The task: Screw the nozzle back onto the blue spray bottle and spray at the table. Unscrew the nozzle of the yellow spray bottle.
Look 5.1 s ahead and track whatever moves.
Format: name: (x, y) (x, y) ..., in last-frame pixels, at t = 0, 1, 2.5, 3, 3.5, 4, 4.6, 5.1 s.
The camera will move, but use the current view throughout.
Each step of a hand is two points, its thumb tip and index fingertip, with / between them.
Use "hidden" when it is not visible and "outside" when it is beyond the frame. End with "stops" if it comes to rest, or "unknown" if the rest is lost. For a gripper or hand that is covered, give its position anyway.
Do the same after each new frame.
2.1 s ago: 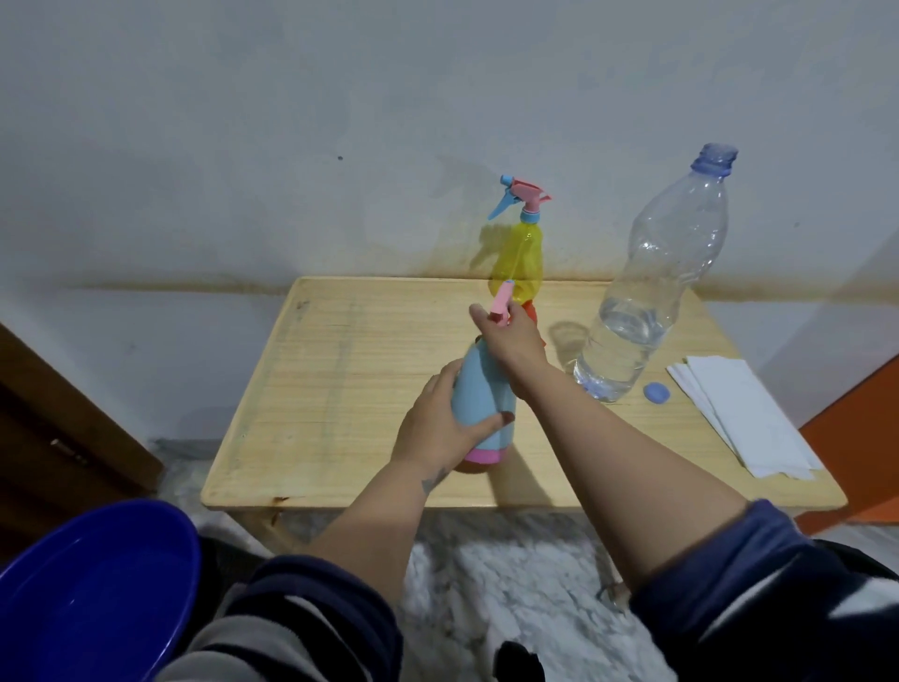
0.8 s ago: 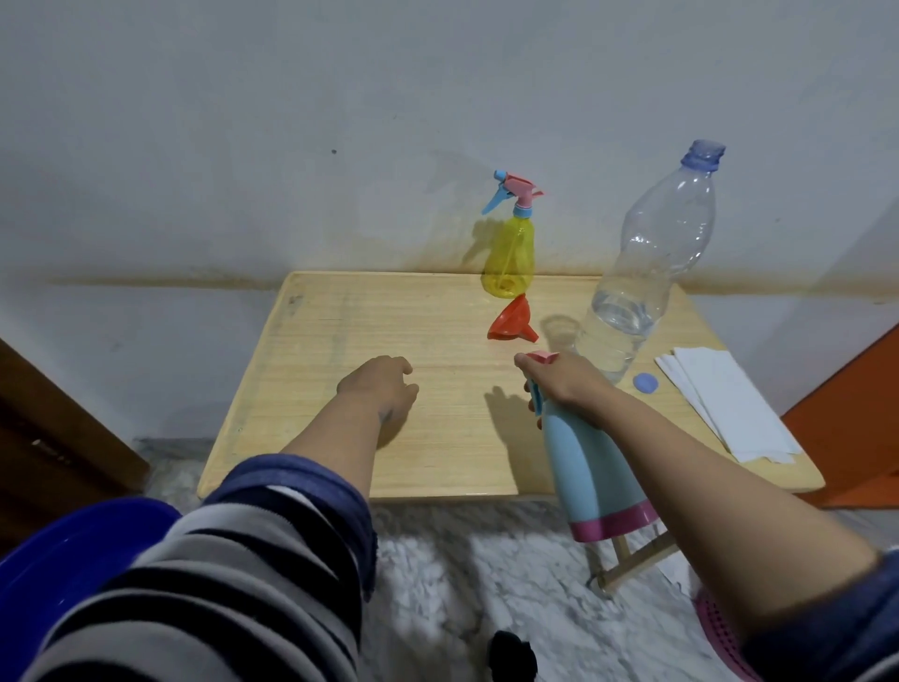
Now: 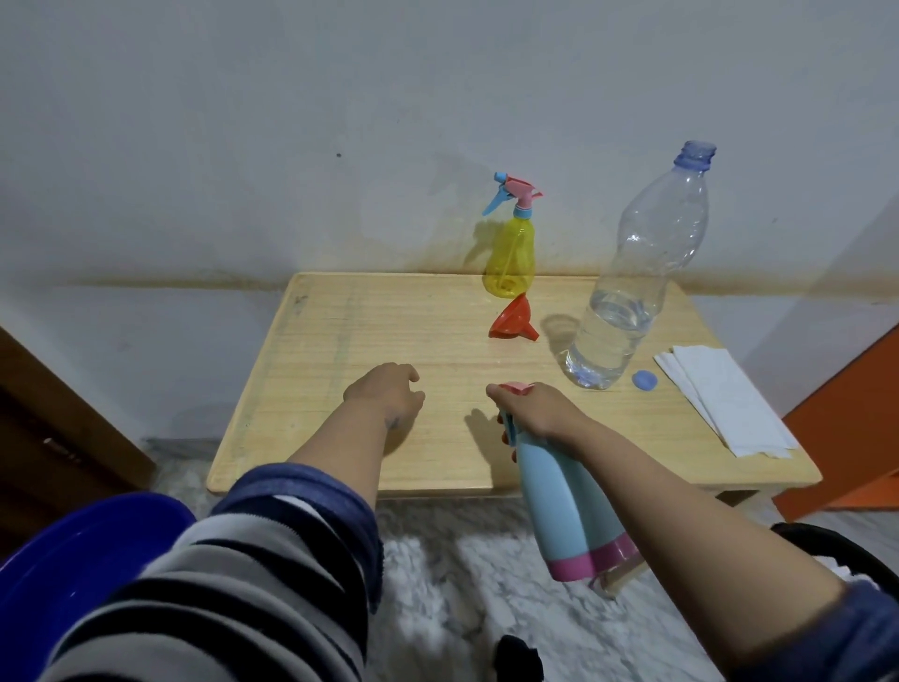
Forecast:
blue spray bottle: (566, 499) (454, 327) (435, 247) stops
yellow spray bottle: (510, 257) (510, 257) (502, 234) (508, 234) (489, 247) (450, 334) (443, 379) (450, 387)
pink and blue spray nozzle with tube: (518, 193) (518, 193) (517, 176) (520, 183) (501, 182) (453, 258) (448, 306) (458, 313)
left hand: (416, 387)/(415, 371) (466, 350)/(436, 311) (481, 286)/(465, 272) (505, 256)/(498, 236) (496, 265)/(482, 240) (460, 346)/(438, 314) (462, 386)/(432, 350) (464, 389)/(439, 346)
right hand: (487, 384)/(498, 419) (425, 301)/(457, 281) (503, 242)/(510, 228) (515, 202)/(523, 206) (480, 225)/(498, 219) (435, 302)/(454, 290) (431, 325)/(462, 315) (441, 333)/(453, 305)

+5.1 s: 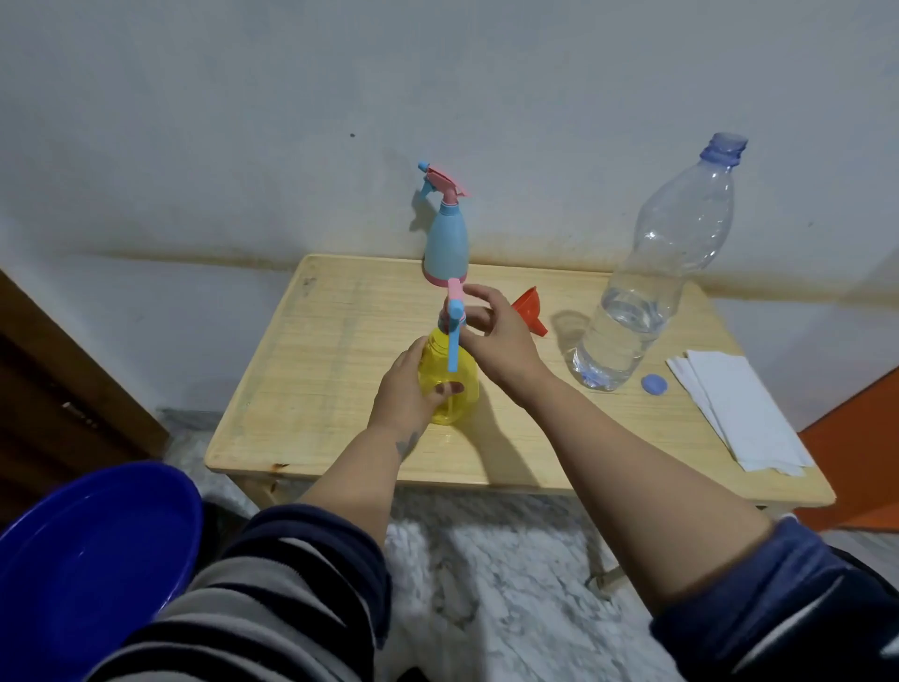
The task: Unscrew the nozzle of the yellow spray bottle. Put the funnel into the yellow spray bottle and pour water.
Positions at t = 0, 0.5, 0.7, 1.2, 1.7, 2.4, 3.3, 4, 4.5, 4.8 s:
pink and blue spray nozzle with tube: (455, 305) (455, 304) (452, 305) (462, 283) (514, 137) (472, 331) (487, 337) stops
red funnel: (528, 312) (528, 312) (528, 312) (528, 312) (528, 312) (528, 312) (515, 309) (473, 252) (452, 294) (454, 296)
right hand: (441, 325)/(457, 296) (450, 329)/(448, 304) (427, 328)/(462, 308) (453, 301)/(441, 292) (509, 158)/(491, 150) (476, 338)/(485, 337) (506, 320)/(538, 280) (461, 257)/(507, 220) (430, 325)/(476, 266) (432, 337)/(488, 265)

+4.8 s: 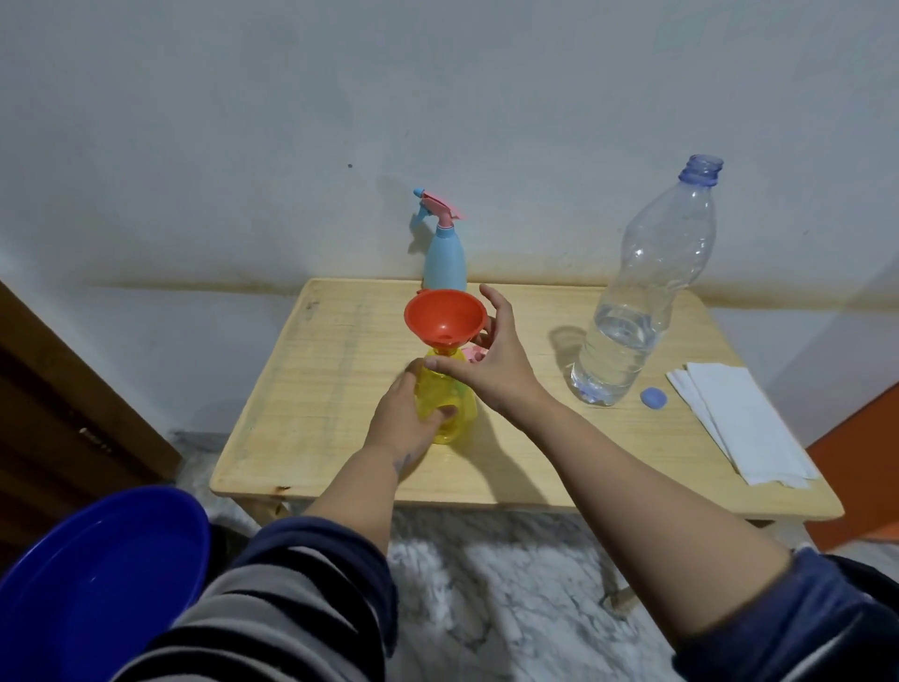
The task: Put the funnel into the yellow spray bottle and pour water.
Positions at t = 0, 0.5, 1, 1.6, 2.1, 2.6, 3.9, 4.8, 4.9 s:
yellow spray bottle: (445, 398) (463, 394) stops
red funnel: (445, 319) (468, 315) stops
clear plastic water bottle: (648, 287) (648, 287) (646, 281) (645, 289) (643, 390) (692, 417) (694, 399) (652, 273) (653, 265)
left hand: (454, 405)/(424, 358) (473, 401)/(442, 356) stops
right hand: (425, 360)/(479, 288) (610, 311)/(697, 262) (612, 286)/(712, 246) (618, 291)/(712, 207) (607, 361)/(597, 234) (614, 383)/(553, 273) (620, 376)/(556, 264) (628, 264)/(715, 180) (631, 256)/(720, 180)

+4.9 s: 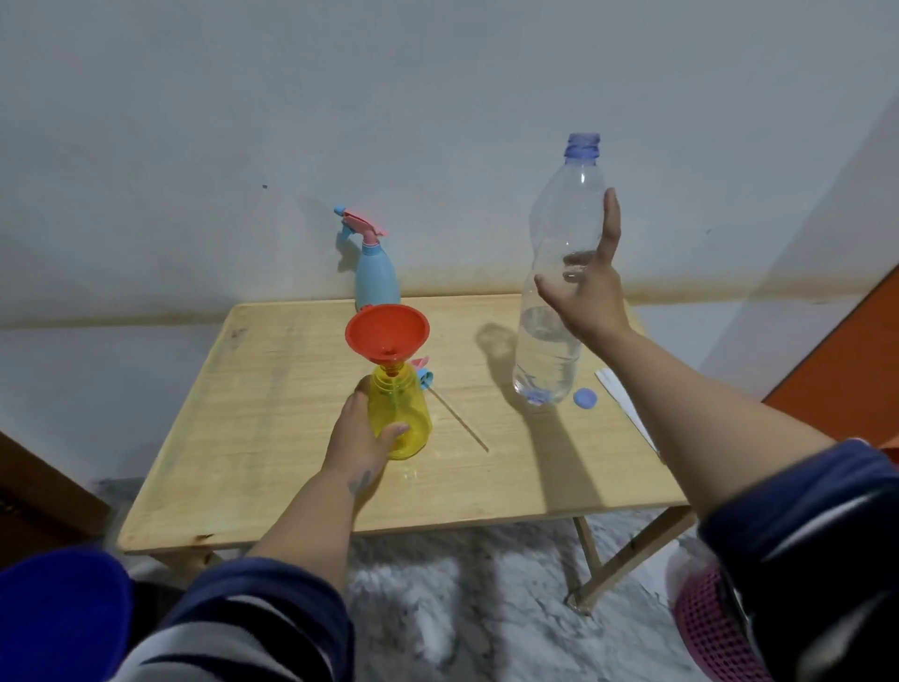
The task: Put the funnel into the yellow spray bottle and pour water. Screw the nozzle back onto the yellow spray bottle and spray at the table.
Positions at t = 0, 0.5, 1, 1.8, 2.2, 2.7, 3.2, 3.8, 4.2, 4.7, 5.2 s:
pink and blue spray nozzle with tube: (421, 371) (421, 371) (421, 371) (421, 371) (421, 371) (421, 371) (421, 371) (417, 365) (411, 340) (400, 187) (377, 162)
red funnel: (388, 335) (388, 335) (388, 335) (384, 334) (385, 313) (438, 309) (453, 349) (466, 375) stops
left hand: (406, 421)/(374, 378) (405, 420)/(372, 375) (408, 421)/(372, 375) (408, 424)/(375, 371) (407, 425)/(371, 375) (408, 424)/(378, 373) (405, 421)/(372, 371) (404, 424)/(370, 372) (404, 423)/(371, 372) (416, 425)/(376, 369) (410, 402)/(382, 360)
right hand: (541, 266)/(612, 191) (537, 286)/(617, 228) (511, 345)/(598, 299) (358, 360)/(415, 300) (363, 337)/(424, 281) (421, 323)/(472, 281) (444, 372)/(488, 323) (417, 370)/(428, 365) (418, 348)/(430, 349) (411, 210)/(419, 213) (389, 188)/(397, 188)

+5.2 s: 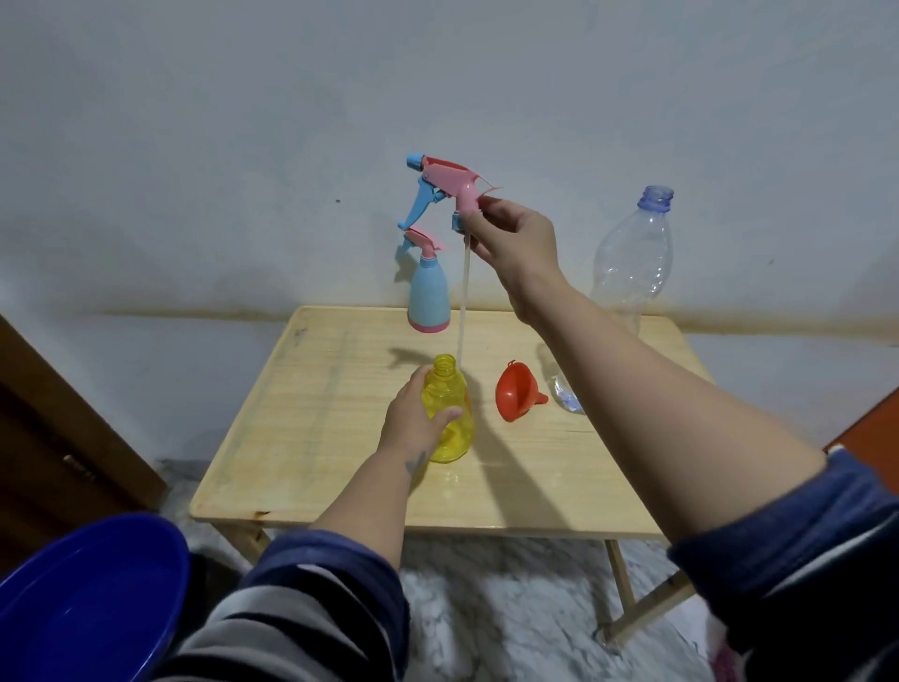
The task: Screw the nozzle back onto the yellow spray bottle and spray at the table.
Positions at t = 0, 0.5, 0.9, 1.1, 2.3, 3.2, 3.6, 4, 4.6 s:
pink and blue spray nozzle with tube: (452, 183) (438, 221) (431, 328) (433, 338) (433, 334) (434, 336) (449, 330) (456, 336) (446, 332)
right hand: (461, 206)/(466, 206) (446, 242)/(450, 239) (442, 345)/(440, 336) (440, 363)/(440, 344) (434, 367)/(443, 344) (441, 370)/(441, 349) (432, 362)/(435, 348) (433, 369)/(455, 356) (438, 358)/(439, 345)

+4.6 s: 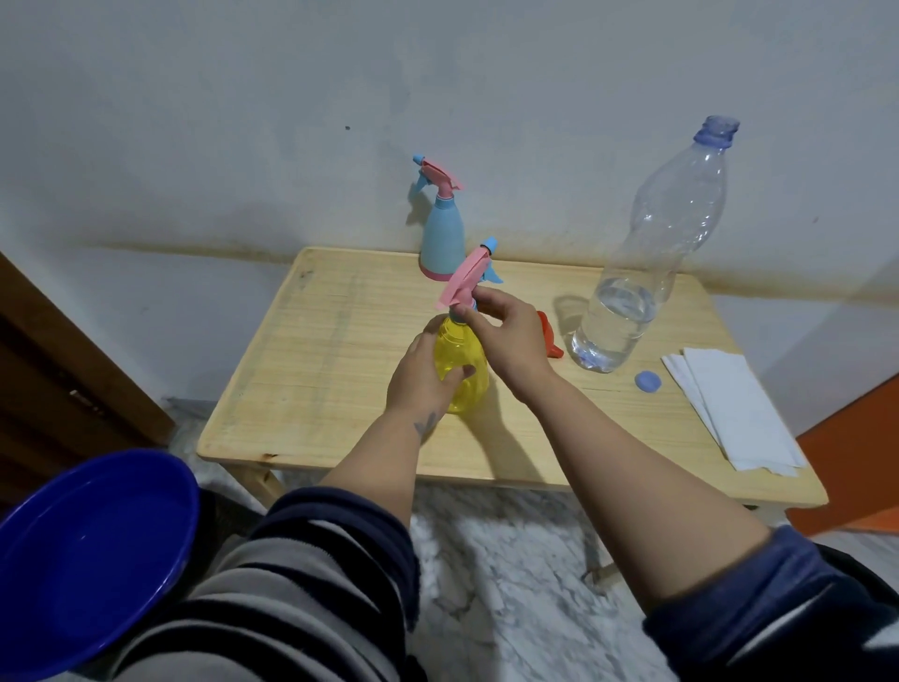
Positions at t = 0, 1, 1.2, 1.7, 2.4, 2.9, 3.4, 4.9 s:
yellow spray bottle: (459, 366) (457, 365) (454, 362) (455, 358) (454, 355) (497, 409) (571, 539) (522, 422)
pink and blue spray nozzle with tube: (468, 277) (474, 284) (473, 280) (476, 279) (475, 280) (529, 282) (514, 397) (520, 309)
left hand: (468, 362)/(442, 311) (468, 363)/(439, 314) (473, 369)/(437, 321) (469, 365)/(448, 321) (477, 375)/(452, 328) (467, 350)/(457, 334) (409, 397)/(391, 373) (418, 353)/(406, 341)
right hand: (456, 306)/(456, 292) (452, 311)/(465, 299) (453, 310)/(454, 300) (442, 305)/(472, 297) (456, 311)/(467, 299) (505, 298)/(513, 307) (493, 392)/(489, 410) (514, 303)/(511, 333)

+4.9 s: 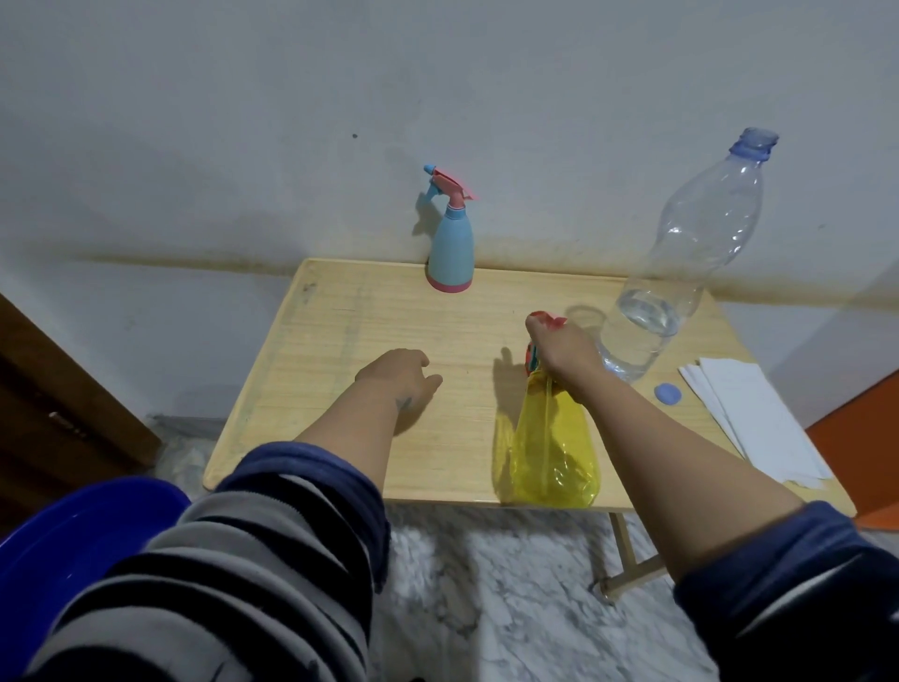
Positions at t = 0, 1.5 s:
yellow spray bottle: (551, 443) (515, 252)
pink and blue spray nozzle with tube: (545, 325) (522, 190)
left hand: (438, 371)/(422, 358) (515, 270)/(499, 249)
right hand: (539, 318)/(536, 349) (511, 231)/(523, 212)

